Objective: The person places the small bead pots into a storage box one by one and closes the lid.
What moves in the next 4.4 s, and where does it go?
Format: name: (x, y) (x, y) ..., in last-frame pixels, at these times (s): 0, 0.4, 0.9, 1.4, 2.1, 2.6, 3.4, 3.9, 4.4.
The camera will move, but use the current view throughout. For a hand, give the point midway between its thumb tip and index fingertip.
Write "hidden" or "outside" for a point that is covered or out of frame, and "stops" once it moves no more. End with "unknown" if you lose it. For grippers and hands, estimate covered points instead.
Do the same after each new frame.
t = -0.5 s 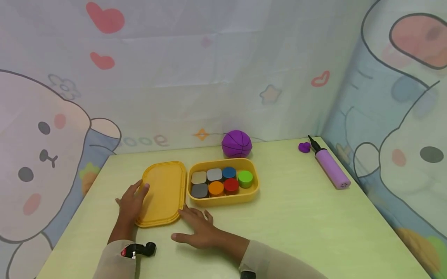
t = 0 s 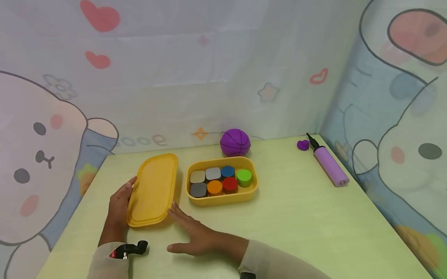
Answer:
yellow storage box lid: (153, 190) (157, 183) (176, 169) (188, 158) (212, 155) (223, 156) (220, 160) (221, 166) (223, 172)
left hand: (137, 177) (140, 174) (158, 171) (168, 170) (172, 157) (189, 161) (186, 163) (188, 168) (193, 177)
right hand: (171, 220) (175, 211) (198, 181) (217, 166) (245, 154) (255, 150) (251, 153) (249, 164) (250, 173)

